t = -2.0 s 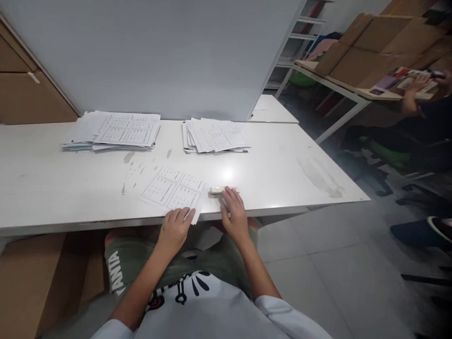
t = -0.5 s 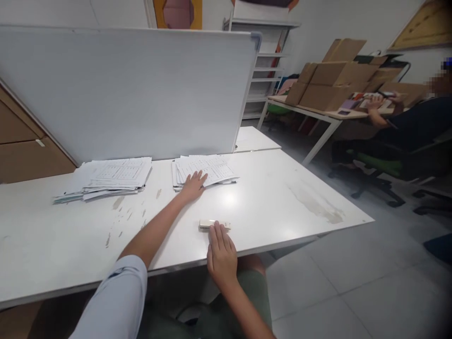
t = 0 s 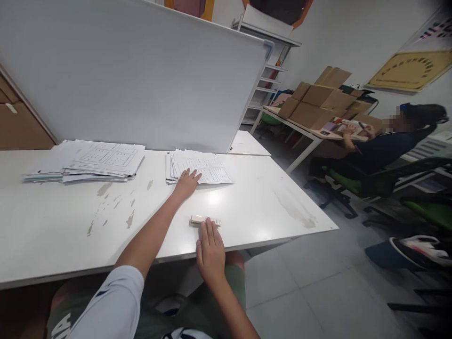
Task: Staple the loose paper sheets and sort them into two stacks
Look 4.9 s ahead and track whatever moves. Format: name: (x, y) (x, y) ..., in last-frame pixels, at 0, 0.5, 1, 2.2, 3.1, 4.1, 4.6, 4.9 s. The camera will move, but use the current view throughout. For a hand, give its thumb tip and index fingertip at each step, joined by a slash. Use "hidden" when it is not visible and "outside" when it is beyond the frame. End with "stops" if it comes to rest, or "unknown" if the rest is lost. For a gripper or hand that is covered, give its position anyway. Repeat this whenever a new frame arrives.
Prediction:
printed paper set: (206, 169) (209, 172) (208, 177) (209, 173) (190, 180) (142, 270) (130, 243) (138, 235)
left hand: (195, 183)/(201, 175) (193, 185)/(202, 181) (192, 184)/(199, 177) (194, 182)/(199, 177) (167, 193)/(171, 193) (103, 291)/(107, 282) (86, 267)/(84, 257) (101, 239)/(98, 236)
right hand: (202, 242)/(203, 222) (203, 240)/(201, 220) (233, 303)/(232, 288) (229, 282)/(237, 271) (232, 282)/(232, 268) outside (172, 253)/(172, 243) (166, 236)/(167, 222)

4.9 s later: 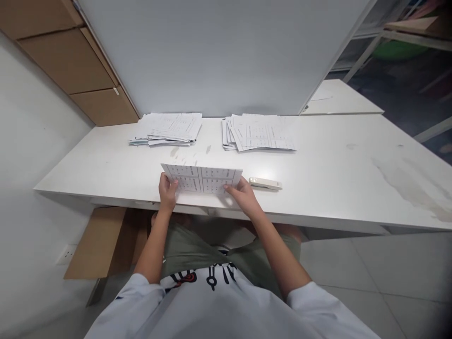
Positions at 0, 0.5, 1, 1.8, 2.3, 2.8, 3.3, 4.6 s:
printed paper set: (201, 180) (209, 185) (219, 182) (212, 187) (219, 189) (238, 187) (238, 189) (232, 186)
left hand: (176, 178)/(173, 177) (181, 183)/(174, 177) (198, 177)/(195, 168) (190, 180)/(185, 173) (190, 185)/(185, 178) (200, 189)/(196, 181) (213, 211)/(214, 197) (179, 217)/(178, 208)
right hand: (224, 185)/(223, 175) (247, 183)/(246, 174) (294, 195)/(288, 189) (266, 206)/(259, 206) (243, 209)/(247, 221) (264, 205)/(267, 217) (290, 194)/(293, 211) (234, 167)/(233, 157)

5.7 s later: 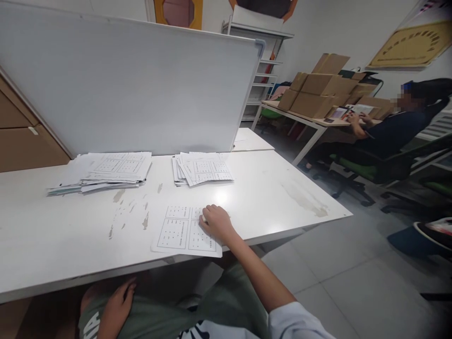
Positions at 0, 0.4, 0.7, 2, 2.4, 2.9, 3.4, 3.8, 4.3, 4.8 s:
printed paper set: (188, 231) (188, 231) (190, 232) (211, 172) stops
printed paper set: hidden hidden hidden hidden hidden (136, 174) (148, 176) (149, 176) (147, 177) (147, 235)
left hand: (132, 286)/(136, 280) (132, 287)/(139, 280) (182, 260)/(187, 241) (214, 181)/(211, 168) (143, 178)/(139, 170) (143, 189)/(140, 175) (145, 189)/(144, 177) (145, 193)/(148, 179) (142, 191)/(146, 179) (141, 255)/(144, 243)

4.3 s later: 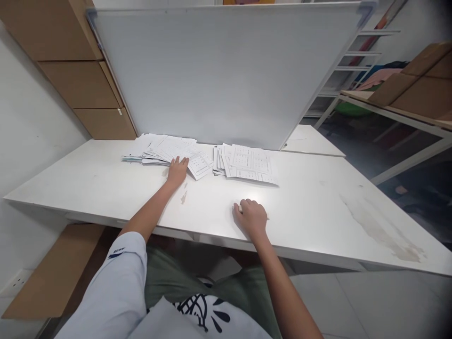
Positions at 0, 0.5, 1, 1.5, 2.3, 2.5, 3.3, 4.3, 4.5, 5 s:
printed paper set: (189, 157) (182, 205) (190, 209) (186, 212) (182, 212) (181, 213) (190, 215) (212, 213) (209, 215) (204, 217)
left hand: (183, 169)/(188, 159) (176, 219)/(179, 211) (174, 227)/(169, 210) (167, 224)/(157, 208) (186, 227)/(185, 240) (184, 227)/(185, 241) (195, 230)/(196, 241) (216, 226)/(218, 248) (213, 229)/(217, 252) (209, 231)/(209, 254)
right hand: (237, 204)/(241, 211) (234, 205)/(241, 209) (203, 244)/(209, 222) (197, 236)/(197, 221) (195, 236)/(190, 221) (195, 237)/(192, 224) (203, 241)/(200, 229) (258, 218)/(251, 204) (259, 216)/(254, 204) (258, 217)/(255, 205)

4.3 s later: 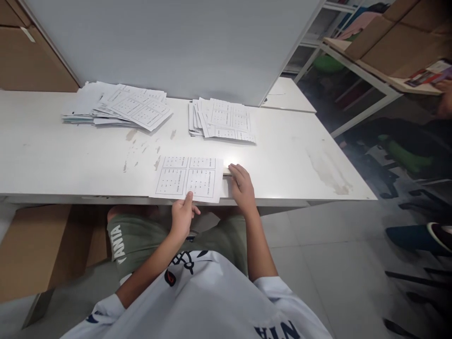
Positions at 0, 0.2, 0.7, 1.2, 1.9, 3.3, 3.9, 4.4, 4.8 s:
printed paper set: (187, 178) (185, 180) (179, 184) (180, 182) (184, 179) (180, 181) (195, 184) (203, 181) (202, 180)
left hand: (192, 190)/(196, 210) (190, 194)/(196, 214) (185, 197)/(187, 217) (189, 195)/(192, 212) (192, 196)/(197, 213) (187, 194)/(188, 210) (199, 195)/(202, 214) (214, 197)/(218, 213) (216, 194)/(220, 210)
right hand: (233, 177)/(227, 165) (234, 176)/(230, 165) (234, 177)/(231, 165) (234, 178)/(231, 165) (234, 178)/(231, 164) (234, 178)/(231, 165) (233, 177)/(230, 165) (210, 155)/(214, 141) (208, 148)/(212, 134)

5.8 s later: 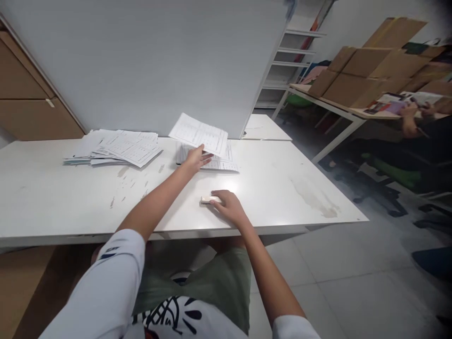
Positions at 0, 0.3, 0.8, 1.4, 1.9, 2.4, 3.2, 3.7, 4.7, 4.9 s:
printed paper set: (200, 135) (210, 154) (212, 159) stops
printed paper sheets: (133, 148) (133, 148) (130, 152) (140, 166) (136, 161) (137, 218) (126, 221) (129, 228) (148, 238) (146, 241)
cream stapler: (213, 201) (211, 201) (209, 204) (208, 203) (207, 203) (205, 206) stops
left hand: (206, 143)/(209, 148) (229, 161)/(222, 167) (144, 168)/(136, 157) (146, 184)/(151, 178) (134, 177)/(142, 171) (141, 247)/(151, 226) (157, 244)/(145, 225) (152, 262)/(150, 231) (131, 228)/(125, 211) (132, 227)/(128, 210)
right hand: (209, 200)/(209, 196) (210, 201)/(209, 197) (210, 204)/(209, 203) (209, 204)/(209, 200) (209, 204)/(209, 200) (213, 227)/(209, 230) (158, 238)/(153, 241) (151, 244)/(154, 232) (178, 253)/(179, 245) (182, 261)/(181, 241)

